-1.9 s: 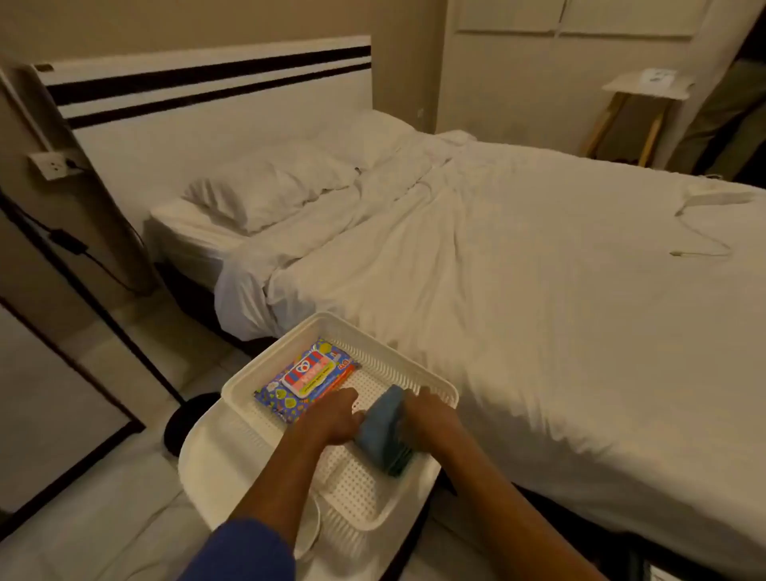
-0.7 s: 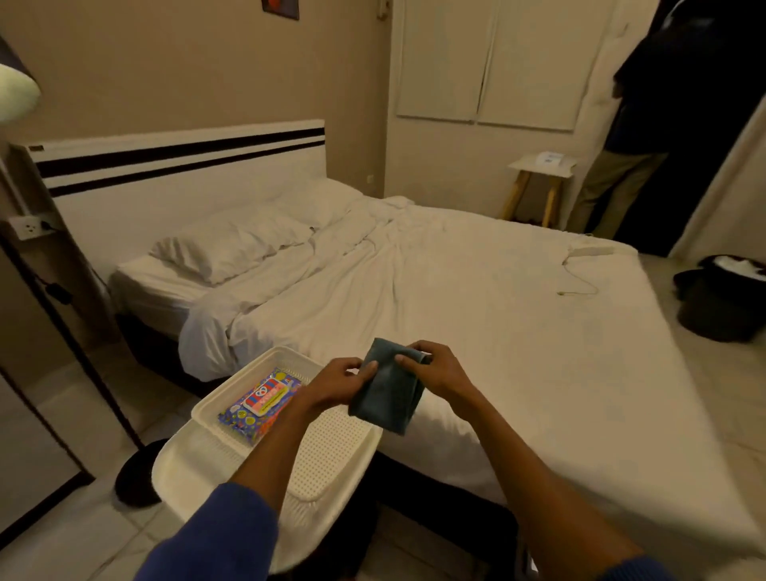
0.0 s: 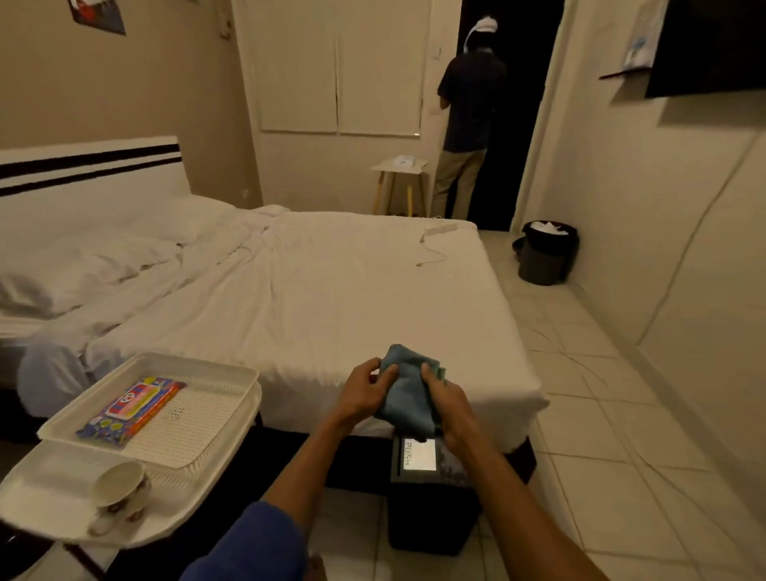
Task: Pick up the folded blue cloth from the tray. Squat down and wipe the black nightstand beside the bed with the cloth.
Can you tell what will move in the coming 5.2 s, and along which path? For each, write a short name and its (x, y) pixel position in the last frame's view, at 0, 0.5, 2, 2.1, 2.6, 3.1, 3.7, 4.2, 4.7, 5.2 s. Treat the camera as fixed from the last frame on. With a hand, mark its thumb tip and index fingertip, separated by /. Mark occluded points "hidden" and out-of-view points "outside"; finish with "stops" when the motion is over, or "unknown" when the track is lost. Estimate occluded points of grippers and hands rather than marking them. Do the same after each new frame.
blue cloth: (409, 391) (452, 433) (453, 454) (455, 453) (457, 450) (453, 453) (454, 455) (456, 457) (455, 467) (457, 478)
left hand: (395, 369)/(394, 377) (434, 412)/(435, 421) (426, 463)/(417, 436) (425, 463)/(417, 437) (424, 463)/(418, 436) (424, 463)/(418, 437) (426, 461)/(418, 437) (422, 459)/(418, 435) stops
right hand: (421, 367)/(416, 384) (454, 406)/(461, 406) (451, 467)/(458, 443) (451, 468)/(461, 440) (456, 467)/(459, 434) (457, 474)/(448, 436) (457, 464)/(447, 439) (466, 468)/(449, 438) (459, 484)/(447, 451) (453, 498)/(445, 460)

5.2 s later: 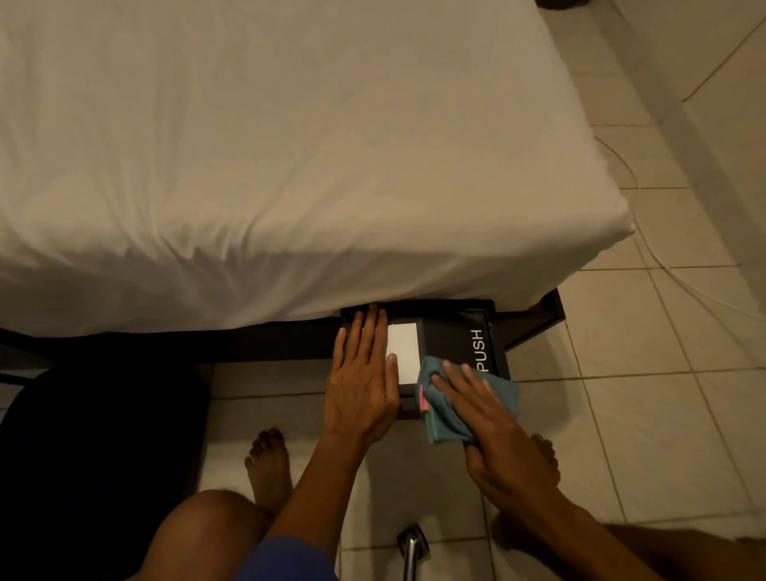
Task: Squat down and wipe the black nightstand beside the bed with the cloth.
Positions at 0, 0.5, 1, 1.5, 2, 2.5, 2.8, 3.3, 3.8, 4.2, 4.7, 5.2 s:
blue cloth: (461, 399) (459, 379) (456, 388) (475, 372) (486, 342) (492, 327) (483, 346) (472, 328) (471, 330) (495, 349) (500, 318) (511, 324)
left hand: (390, 355)/(378, 310) (397, 356)/(386, 310) (395, 358)/(388, 310) (397, 356)/(388, 308) (400, 355)/(394, 307) stops
right hand: (454, 427)/(440, 373) (455, 415)/(460, 358) (446, 420)/(457, 361) (473, 406)/(489, 348) (484, 368)/(498, 319) (494, 358)/(506, 338) (488, 377)/(494, 350) (473, 355)/(482, 330) (464, 353)/(486, 330) (487, 363)/(508, 352) (492, 337)/(512, 329) (504, 339)/(522, 330)

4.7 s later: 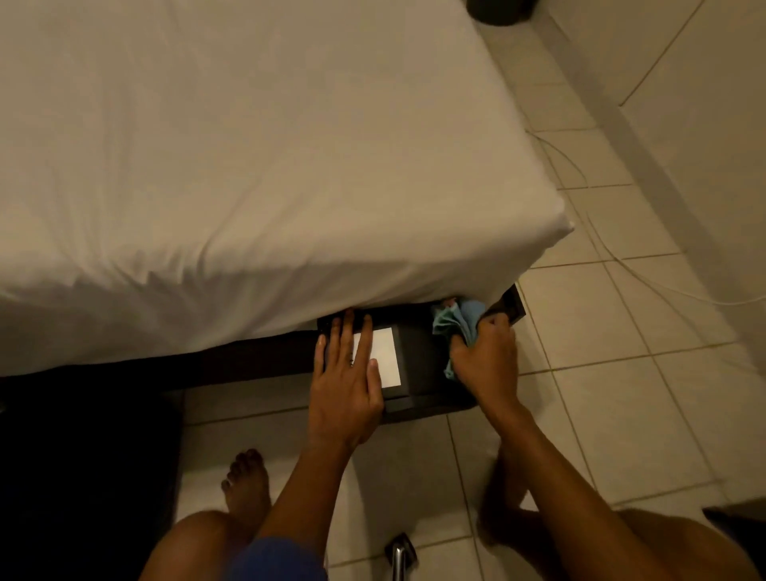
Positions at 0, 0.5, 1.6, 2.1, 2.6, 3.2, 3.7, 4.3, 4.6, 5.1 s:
blue cloth: (460, 320) (471, 325) (455, 385) (432, 357) (429, 330) (438, 395) (431, 405) (442, 342) (439, 381) (469, 351)
right hand: (453, 339)/(472, 330) (465, 340)/(482, 330) (444, 415)/(467, 377) (427, 377)/(443, 344) (437, 357)/(442, 327) (440, 409)/(432, 379) (435, 429)/(430, 399) (456, 365)/(456, 338) (451, 396)/(453, 365) (476, 378)/(480, 352)

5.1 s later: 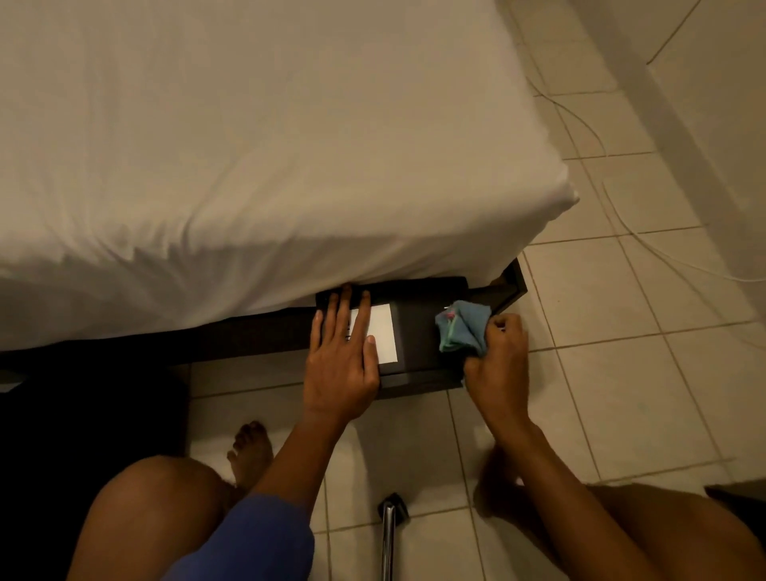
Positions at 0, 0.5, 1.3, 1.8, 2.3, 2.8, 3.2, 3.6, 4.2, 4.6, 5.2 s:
blue cloth: (463, 327) (453, 363) (444, 358) (475, 306) (446, 284) (419, 338) (433, 332) (433, 302) (436, 351) (429, 354) (429, 318)
right hand: (469, 354)/(474, 328) (462, 382)/(475, 357) (446, 381)/(454, 350) (473, 339)/(477, 315) (441, 312)/(453, 285) (426, 361)/(428, 327) (441, 354)/(439, 322) (441, 324)/(438, 298) (438, 371)/(432, 342) (434, 373)/(425, 347) (442, 336)/(436, 318)

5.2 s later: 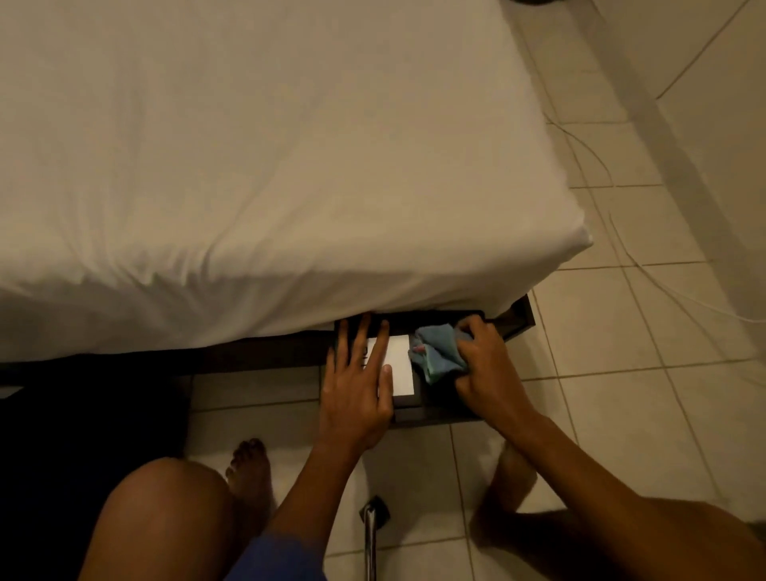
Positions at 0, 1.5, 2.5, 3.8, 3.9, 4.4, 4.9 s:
blue cloth: (439, 351) (447, 341) (476, 393) (500, 339) (497, 321) (451, 356) (489, 340)
left hand: (387, 367)/(381, 323) (389, 369)/(381, 322) (390, 370)/(383, 323) (402, 367)/(395, 322) stops
right hand: (452, 371)/(447, 352) (454, 368)/(454, 338) (478, 418)/(486, 392) (491, 366)/(504, 346) (493, 346)/(506, 334) (459, 378)/(464, 348) (494, 369)/(497, 344)

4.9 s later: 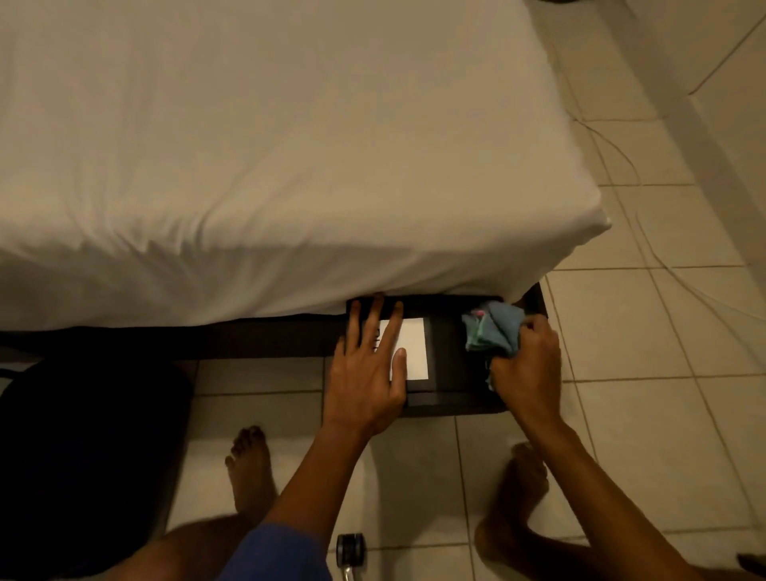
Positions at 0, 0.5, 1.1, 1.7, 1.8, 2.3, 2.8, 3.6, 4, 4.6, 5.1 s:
blue cloth: (493, 328) (473, 306) (480, 396) (480, 350) (491, 395) (493, 365) (510, 309) (468, 338) (478, 352) (460, 335) (467, 328)
right hand: (498, 359)/(502, 332) (477, 334)/(480, 304) (478, 422)/(483, 384) (482, 383)/(487, 348) (491, 423)/(494, 383) (494, 392)/(502, 355) (510, 338)/(517, 321) (476, 367)/(480, 334) (463, 380)/(480, 323) (422, 345)/(456, 304) (451, 357)/(463, 304)

